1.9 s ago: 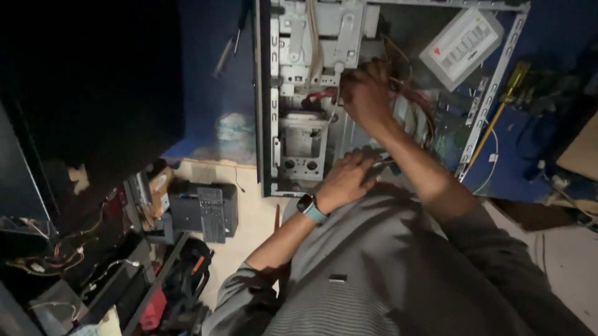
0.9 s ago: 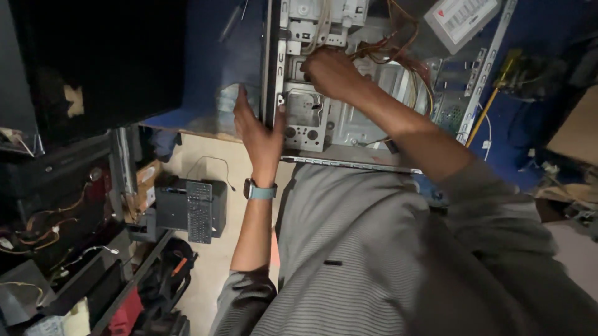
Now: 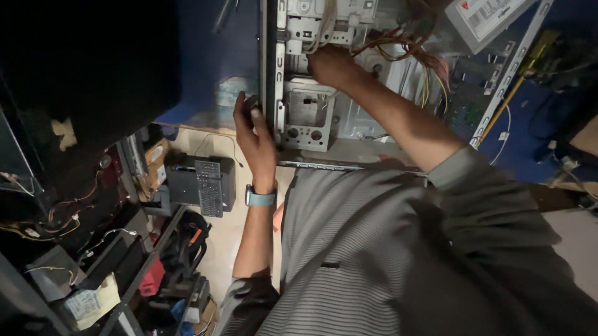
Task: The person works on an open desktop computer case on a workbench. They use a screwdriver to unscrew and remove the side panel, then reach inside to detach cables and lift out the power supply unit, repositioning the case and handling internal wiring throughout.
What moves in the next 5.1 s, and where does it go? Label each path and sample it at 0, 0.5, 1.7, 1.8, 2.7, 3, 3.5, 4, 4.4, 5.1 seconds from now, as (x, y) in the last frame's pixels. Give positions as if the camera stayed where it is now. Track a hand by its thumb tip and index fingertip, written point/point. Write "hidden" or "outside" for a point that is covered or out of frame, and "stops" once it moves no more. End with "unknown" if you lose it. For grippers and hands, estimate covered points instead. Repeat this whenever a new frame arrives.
red SATA data cable: (334, 67) (334, 67) (334, 67) (334, 67) (334, 67) (334, 67) (334, 67) (334, 67) (347, 77) (352, 93)
left hand: (254, 110)/(241, 92) (254, 109)/(236, 90) (251, 106)/(242, 92) (253, 106)/(245, 91) (288, 112)/(252, 82) (289, 112)/(253, 82) (289, 109)/(250, 78) (284, 103)/(248, 74) (280, 99)/(248, 74) (279, 101)/(249, 78)
right hand: (307, 65)/(310, 58) (304, 61)/(306, 55) (295, 55)/(299, 49) (299, 57)/(301, 48) (312, 61)/(306, 55) (310, 62)/(305, 52) (401, 81)/(399, 60) (375, 59)/(369, 33) (384, 93)/(380, 82) (376, 87)/(368, 82)

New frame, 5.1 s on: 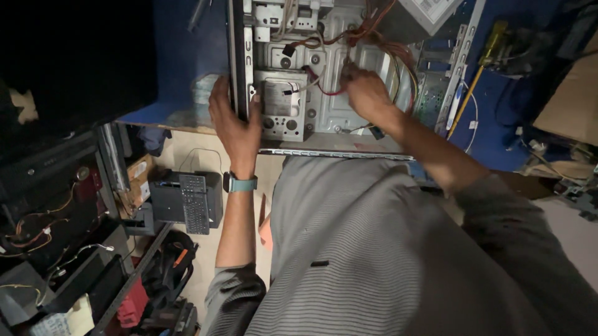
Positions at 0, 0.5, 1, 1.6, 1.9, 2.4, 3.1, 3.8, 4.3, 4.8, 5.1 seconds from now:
red SATA data cable: (327, 92) (348, 108) (346, 94) (348, 97) (316, 79) (279, 74) (283, 117) (276, 119) (281, 126) (276, 119) (277, 119)
left hand: (255, 99)/(225, 77) (256, 99)/(226, 76) (257, 100)/(226, 76) (260, 103)/(229, 80) (260, 103)/(231, 80) (260, 105)/(232, 83) (278, 127)/(279, 113) (276, 125)/(279, 120) (281, 141)/(287, 137) (277, 137)/(282, 128) (277, 137)/(284, 126)
right hand: (351, 90)/(344, 85) (372, 99)/(367, 94) (375, 88)/(369, 81) (382, 88)/(368, 80) (348, 71)/(341, 61) (291, 74)/(290, 74) (298, 129)/(292, 119) (309, 135)/(307, 123) (315, 147)/(311, 138) (354, 65)/(362, 59) (358, 78)/(353, 67)

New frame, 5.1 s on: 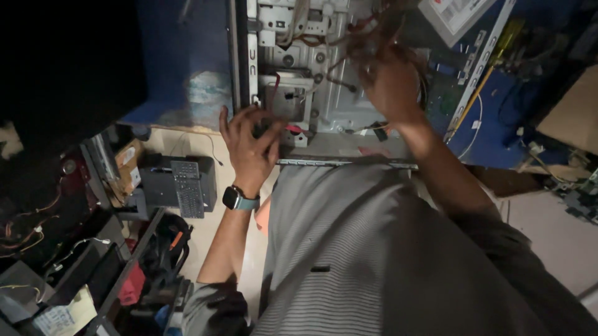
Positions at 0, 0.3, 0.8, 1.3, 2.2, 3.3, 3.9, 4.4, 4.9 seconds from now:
red SATA data cable: (277, 118) (277, 117) (276, 115) (276, 115) (276, 116) (360, 91) (268, 132) (273, 142) (272, 147)
left hand: (276, 135)/(283, 124) (277, 133)/(283, 124) (276, 132)/(282, 124) (276, 130)/(283, 122) (275, 134)/(283, 122) (269, 132)/(268, 115) (271, 134)/(271, 116) (265, 131)/(270, 112) (262, 138)/(268, 118)
right hand: (361, 71)/(357, 59) (370, 92)/(366, 78) (351, 49)/(350, 37) (344, 47)/(337, 55) (350, 72)/(345, 66) (386, 63)/(385, 52) (286, 151)/(278, 138) (300, 91)/(298, 84) (308, 79)/(305, 75)

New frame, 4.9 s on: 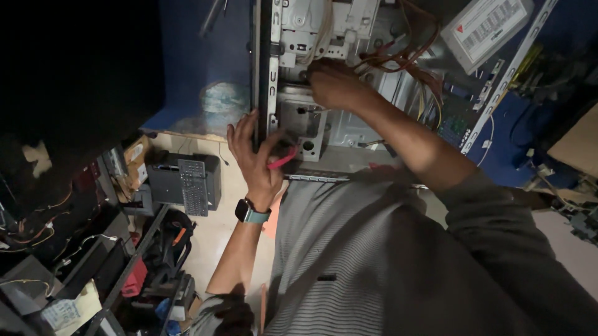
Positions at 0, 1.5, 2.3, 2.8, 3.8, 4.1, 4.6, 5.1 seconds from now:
grey power supply unit: (484, 30) (484, 30) (467, 2) (475, 29) stops
red SATA data cable: (284, 159) hidden (293, 89) stops
multicoloured power cable bundle: (402, 62) (398, 49) (398, 49) (384, 35) (426, 49) (428, 54) (439, 60) (424, 75)
left hand: (276, 151)/(282, 130) (342, 94)/(337, 63) (421, 32)/outside (332, 51)/(340, 28) (378, 72)/(362, 31) (389, 70)/(377, 31) (354, 44)/(353, 16) (354, 53)/(356, 14)
right hand: (321, 90)/(318, 86) (366, 157)/(367, 136) (376, 132)/(364, 118) (394, 119)/(401, 100) (494, 58)/(484, 44) (497, 56)/(488, 43) (505, 43)/(496, 35) (402, 111)/(387, 96)

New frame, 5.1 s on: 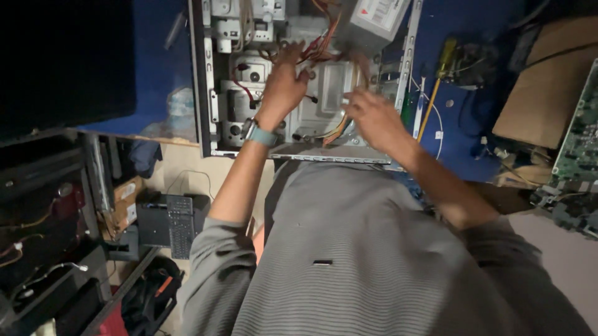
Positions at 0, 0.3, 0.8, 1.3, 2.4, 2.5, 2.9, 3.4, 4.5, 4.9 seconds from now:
grey power supply unit: (376, 19) (380, 11) outside (377, 6) outside outside (372, 2) outside (364, 3) (364, 7)
multicoloured power cable bundle: (344, 58) (325, 68) stops
left hand: (307, 70)/(304, 39) (364, 33)/outside (370, 39)/outside (346, 42)/outside (342, 36)/outside (341, 42)/outside (344, 36)/outside (370, 18)/(360, 13) (341, 43)/outside (339, 44)/outside
right hand: (358, 118)/(342, 105) (345, 136)/(341, 117) (366, 142)/(368, 128) (381, 130)/(382, 118) (372, 38)/outside (374, 42)/outside outside (373, 66)/(382, 44) (383, 51)/(392, 31) (382, 53)/(390, 36)

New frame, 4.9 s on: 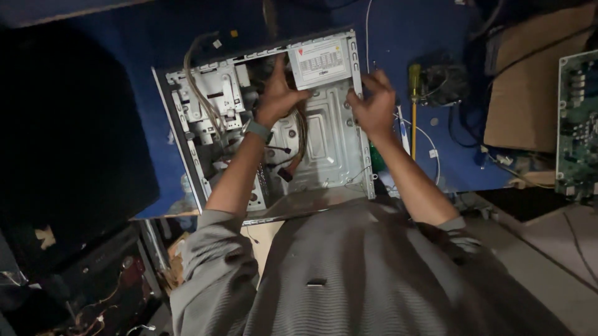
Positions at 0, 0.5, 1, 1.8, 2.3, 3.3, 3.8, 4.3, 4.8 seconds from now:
grey power supply unit: (320, 63) (311, 65) (310, 68) (322, 69) (318, 76) (332, 63) (346, 62) stops
left hand: (313, 93)/(287, 44) (310, 82)/(288, 46) (317, 80)/(278, 51) (317, 76)/(296, 50) (312, 103)/(293, 59) (309, 92)/(317, 79) (322, 90)/(325, 80) (343, 82)/(332, 75) (342, 82)/(338, 73)
right hand: (352, 91)/(356, 74) (341, 98)/(348, 78) (342, 102)/(352, 86) (346, 90)/(350, 75) (334, 108)/(356, 68) (342, 102)/(295, 53) (378, 79)/(315, 59) (379, 89)/(328, 64) (359, 93)/(338, 37)

